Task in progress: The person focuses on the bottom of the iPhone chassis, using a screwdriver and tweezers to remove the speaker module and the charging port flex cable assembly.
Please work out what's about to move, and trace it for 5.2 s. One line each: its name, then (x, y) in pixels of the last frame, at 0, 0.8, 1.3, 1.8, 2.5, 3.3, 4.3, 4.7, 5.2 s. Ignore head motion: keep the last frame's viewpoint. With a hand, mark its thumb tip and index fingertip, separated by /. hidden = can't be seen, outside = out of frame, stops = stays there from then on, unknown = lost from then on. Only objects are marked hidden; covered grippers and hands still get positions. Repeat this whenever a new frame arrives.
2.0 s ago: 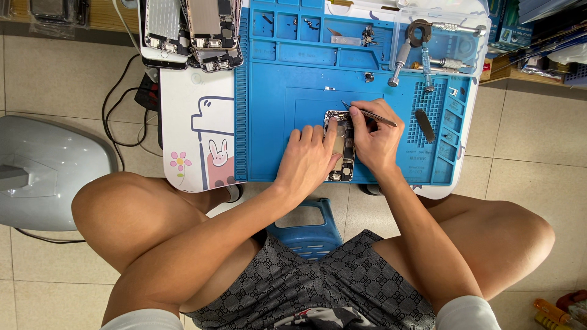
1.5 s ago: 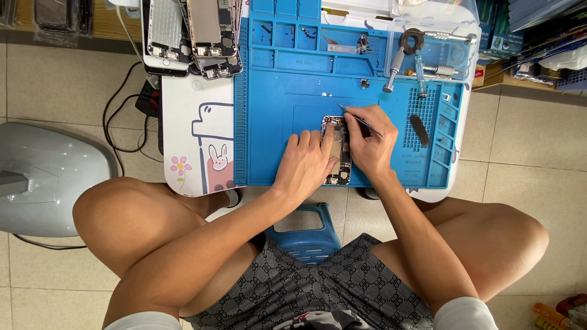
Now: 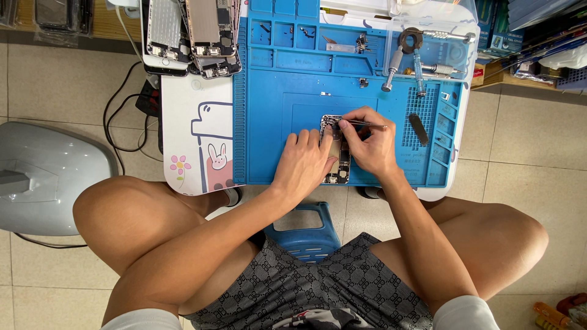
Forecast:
curved metal tweezers: (361, 124) (364, 110) (355, 89) (353, 84) stops
small black and silver phone component: hidden (330, 96) (323, 79) stops
right hand: (343, 118)/(344, 119) (346, 101)/(349, 103) (339, 82)/(342, 82) stops

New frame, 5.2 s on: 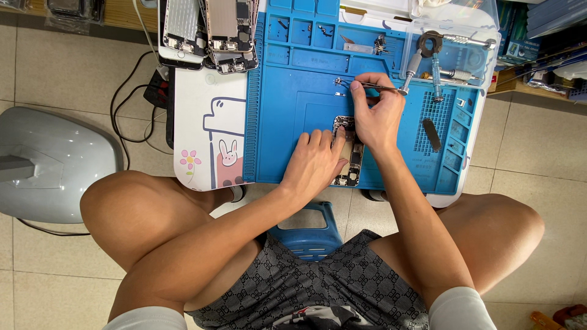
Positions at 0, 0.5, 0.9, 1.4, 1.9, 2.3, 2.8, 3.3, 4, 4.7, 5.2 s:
curved metal tweezers: (371, 85) (371, 85) (370, 86) (371, 87) (371, 97) stops

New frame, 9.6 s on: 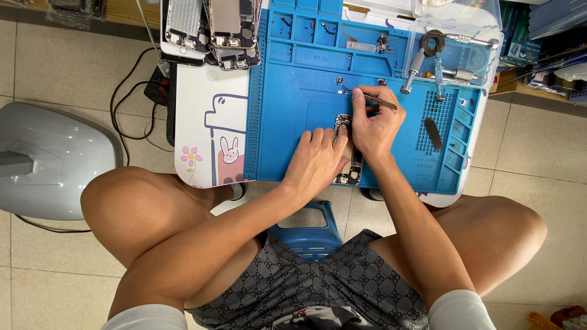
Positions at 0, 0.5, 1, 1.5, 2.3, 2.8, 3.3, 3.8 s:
curved metal tweezers: (370, 98) (381, 101) (385, 116) (384, 116) (384, 114) (383, 114) (377, 100) (373, 89)
right hand: (358, 86)/(359, 89) (368, 90)/(369, 92) (373, 104)/(372, 108) (373, 105)/(373, 109) (373, 103)/(372, 108) (372, 103)/(371, 108) (366, 89)/(366, 88) (360, 78)/(358, 79)

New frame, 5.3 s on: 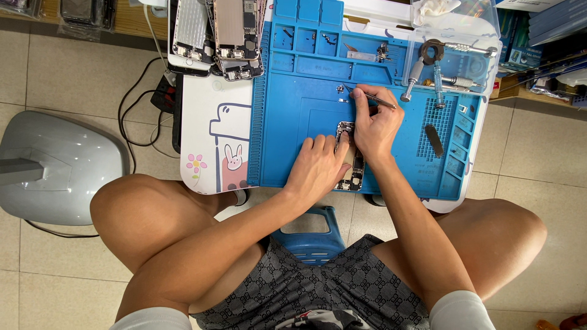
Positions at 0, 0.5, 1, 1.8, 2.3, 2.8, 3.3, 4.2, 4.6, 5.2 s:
curved metal tweezers: (371, 97) (371, 98) (373, 97) (389, 145) (393, 144) (391, 145) (391, 145) (391, 145) hidden hidden
blue precision screwdriver: (437, 82) (437, 82) (437, 82) (437, 82) (437, 82) (437, 82) (438, 81) (413, 115) (383, 123) (376, 124)
right hand: (358, 86)/(358, 86) (357, 87)/(356, 88) (361, 87)/(360, 87) (384, 145)/(377, 136) (383, 154)/(385, 143) (385, 146)/(389, 132) (433, 108)/(444, 95) (447, 112)/(431, 108) (377, 114)/(396, 117) (364, 119)/(383, 119)

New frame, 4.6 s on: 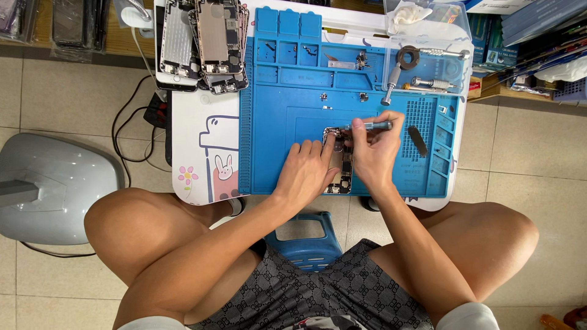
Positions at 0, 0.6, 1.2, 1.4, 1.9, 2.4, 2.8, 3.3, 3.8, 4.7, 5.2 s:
blue precision screwdriver: (367, 126) (360, 128) (359, 124) (355, 128) (345, 125) (344, 123) (343, 122) (345, 125) stops
right hand: (359, 118)/(377, 120) (347, 123)/(365, 122) (343, 123)/(361, 119) (340, 124)/(353, 126) (340, 119)/(337, 108) (339, 117)/(333, 105) (343, 117)/(337, 112) (342, 120)/(337, 114) (343, 118)/(336, 112) (342, 123)/(338, 113) (343, 132)/(335, 118)

